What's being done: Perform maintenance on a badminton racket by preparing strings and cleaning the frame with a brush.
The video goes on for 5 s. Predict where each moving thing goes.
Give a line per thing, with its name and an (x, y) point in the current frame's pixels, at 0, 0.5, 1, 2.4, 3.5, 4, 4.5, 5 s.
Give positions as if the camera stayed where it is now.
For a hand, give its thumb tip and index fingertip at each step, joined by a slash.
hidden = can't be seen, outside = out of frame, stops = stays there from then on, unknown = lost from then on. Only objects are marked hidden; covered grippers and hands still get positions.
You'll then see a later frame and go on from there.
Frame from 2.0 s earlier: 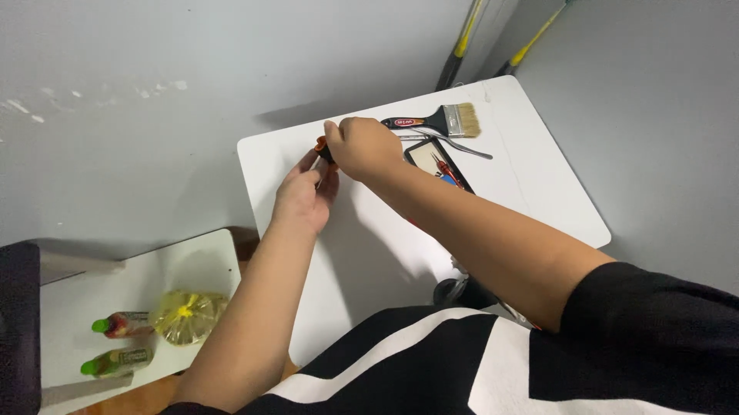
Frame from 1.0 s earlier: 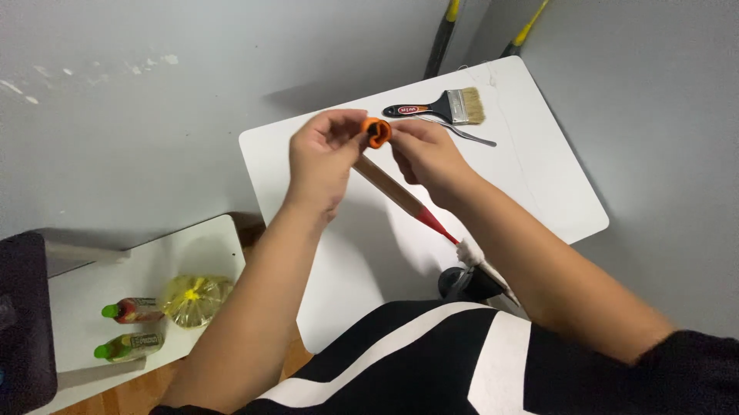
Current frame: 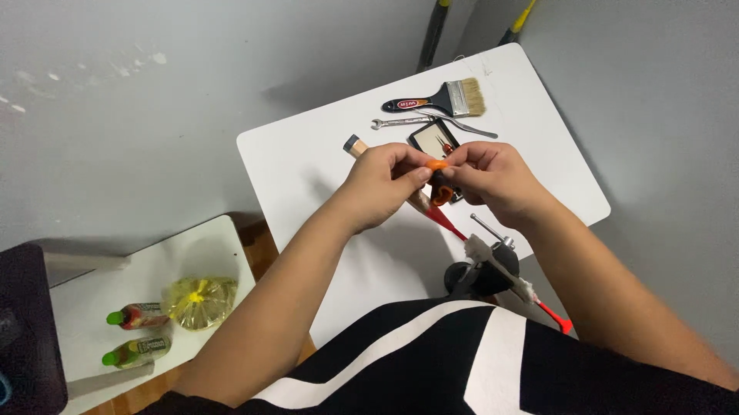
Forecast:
orange and black grip tape: (439, 181) (441, 157) (457, 170) (490, 150) (476, 168) (465, 154) (474, 155) (475, 152)
left hand: (427, 172)/(433, 170) (435, 161)/(432, 154) (450, 166)/(450, 156) (477, 150)/(490, 141) (467, 164)/(469, 164) (463, 159)/(461, 155) (472, 159)/(478, 150) (476, 158)/(481, 149)
right hand: (449, 170)/(447, 171) (446, 157)/(452, 158) (477, 164)/(460, 163) (496, 149)/(507, 155) (491, 168)/(465, 166) (481, 162)/(470, 155) (485, 163)/(493, 164) (484, 155)/(494, 158)

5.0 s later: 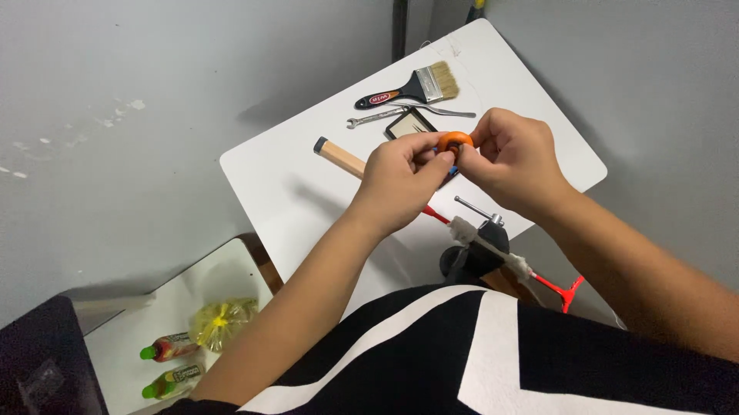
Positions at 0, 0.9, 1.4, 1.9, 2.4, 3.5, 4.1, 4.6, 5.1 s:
orange and black grip tape: (455, 144) (431, 160) (401, 152) (403, 158) (410, 144) (391, 150) stops
black-handled paintbrush: (411, 89) (411, 89) (411, 89) (411, 89) (411, 89) (412, 108) (428, 100) (440, 78) (565, 111)
red and white badminton racket: (483, 242) (483, 242) (483, 242) (483, 242) (470, 251) (468, 258) (444, 252) (429, 268) (429, 268)
small black swivel vise: (483, 249) (483, 249) (483, 249) (483, 249) (483, 249) (464, 252) (440, 246) (426, 260) (426, 260)
left hand: (448, 154)/(455, 142) (443, 161)/(442, 143) (427, 150)/(425, 139) (418, 155)/(423, 133) (413, 180)/(410, 163) (400, 261)/(369, 266) (372, 254)/(351, 256) (275, 57)/(292, 54) (376, 65)/(382, 67)
right hand: (459, 148)/(471, 149) (474, 158)/(446, 136) (446, 154)/(440, 143) (440, 152)/(434, 145) (426, 134)/(428, 137) (436, 111)/(430, 95) (428, 114)/(430, 99) (429, 83)/(452, 74) (577, 65)/(557, 108)

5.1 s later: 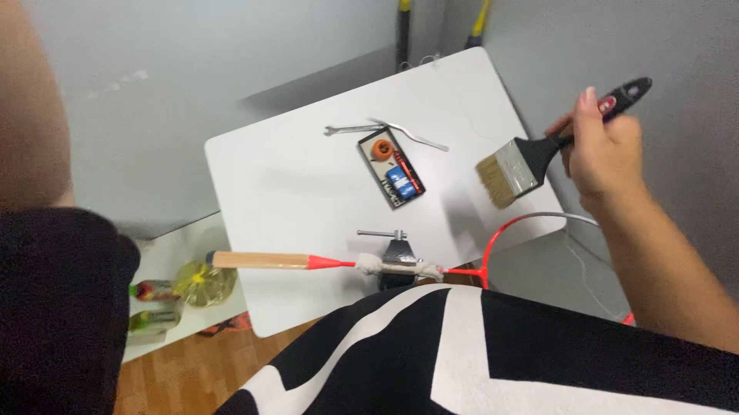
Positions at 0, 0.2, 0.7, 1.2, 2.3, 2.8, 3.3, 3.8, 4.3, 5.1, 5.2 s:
black-handled paintbrush: (547, 149) (560, 166) (536, 236) (512, 249) (442, 183) (376, 128) (430, 87) (422, 106) (385, 102) (414, 92) (425, 95)
red and white badminton racket: (400, 269) (400, 269) (400, 269) (428, 274) (401, 239) (396, 236) (395, 238) (398, 238) (399, 238) (404, 236) (406, 235)
left hand: (361, 73)/(373, 71) (388, 87)/(396, 85) (435, 187)/(434, 178) (441, 286)/(423, 274) (398, 260)/(374, 278) (393, 260)/(383, 266) (392, 265)/(381, 267) (393, 261)/(381, 267) (396, 261)/(383, 264) stops
right hand: (577, 95)/(551, 134) (606, 114)/(567, 152) (559, 192)/(536, 218) (516, 219)/(509, 238) (447, 158)/(449, 174) (388, 118)/(396, 128) (432, 58)/(442, 78) (443, 60)/(446, 81) (385, 88)/(403, 90) (414, 87)/(423, 102) (418, 79)/(425, 92)

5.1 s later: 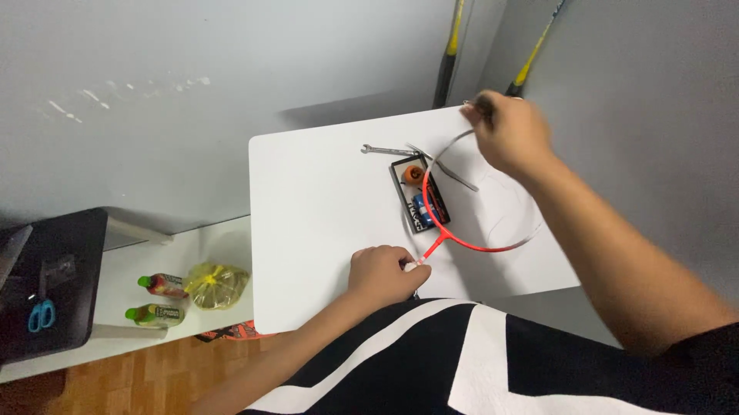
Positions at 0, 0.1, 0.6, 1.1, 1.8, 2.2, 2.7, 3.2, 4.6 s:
black-handled paintbrush: (480, 108) (491, 112) (483, 121) (505, 126) (472, 176) (454, 187) (443, 188) (443, 195) (509, 131)
red and white badminton racket: (433, 248) (435, 247) (435, 249) (432, 251) (437, 251) (481, 225) (481, 224) (477, 225) (440, 252)
left hand: (425, 272)/(409, 272) (424, 272)/(410, 271) (426, 271)/(411, 273) (424, 272)/(409, 272) (435, 242)/(428, 243) (432, 194)/(473, 203) (442, 194)/(467, 192) (442, 205)/(460, 201) (444, 266)/(424, 280)
right hand: (464, 109)/(469, 124) (469, 103)/(473, 116) (466, 121)/(469, 126) (487, 123)/(487, 134) (486, 171)/(480, 185) (434, 226)/(443, 208) (441, 227)/(439, 206) (442, 232)/(438, 215) (491, 126)/(490, 137)

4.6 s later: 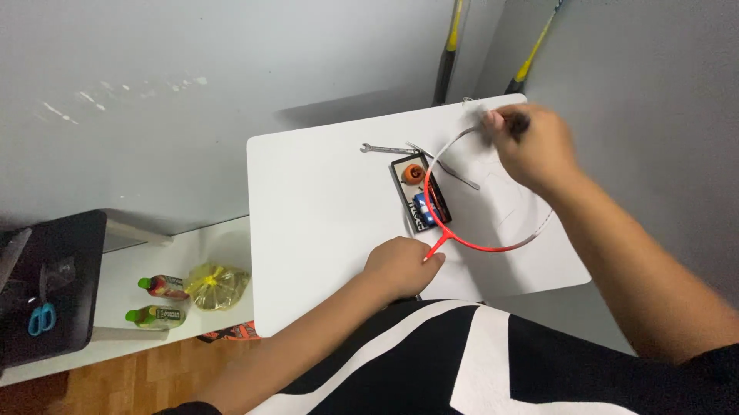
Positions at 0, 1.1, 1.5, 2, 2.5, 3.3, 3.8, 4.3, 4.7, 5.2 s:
black-handled paintbrush: (506, 123) (530, 103) (533, 135) (587, 161) (584, 175) (590, 165) (580, 184) (556, 212) (493, 223) (493, 202)
right hand: (487, 118)/(487, 130) (527, 107)/(520, 108) (546, 110)/(542, 121) (619, 131)/(607, 146) (615, 136)/(602, 159) (597, 146)/(592, 157) (601, 145)/(589, 167) (552, 171)/(556, 187) (500, 186)/(507, 205) (488, 182)/(489, 200)

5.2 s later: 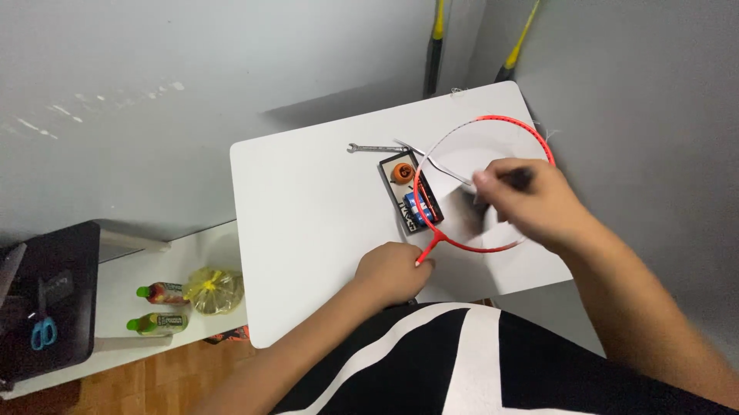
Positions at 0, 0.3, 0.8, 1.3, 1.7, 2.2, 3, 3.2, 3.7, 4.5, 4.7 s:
black-handled paintbrush: (485, 198) (452, 210) (460, 182) (470, 176) (468, 199) (464, 201) (475, 215) (472, 212) (483, 211) (462, 211) (469, 210)
red and white badminton racket: (430, 248) (421, 255) (431, 248) (430, 245) (429, 253) (424, 253) (418, 252) (423, 222) (423, 258) (442, 218) (445, 214)
left hand: (428, 266)/(413, 278) (428, 269)/(412, 278) (432, 268)/(415, 274) (433, 269)/(415, 275) (436, 271)/(419, 271) (431, 263)/(414, 275) (427, 261)/(410, 269) (417, 273)/(410, 278) (431, 267)/(423, 271) (436, 271)/(433, 255) (434, 267)/(417, 266)
right hand: (479, 179)/(482, 196) (465, 184)/(461, 205) (458, 169)/(455, 178) (495, 152)/(482, 169) (490, 153)/(477, 178) (503, 151)/(488, 179) (502, 150)/(489, 194) (513, 139)/(494, 186) (522, 142)/(511, 180) (497, 147)/(477, 186) (510, 146)/(483, 184)

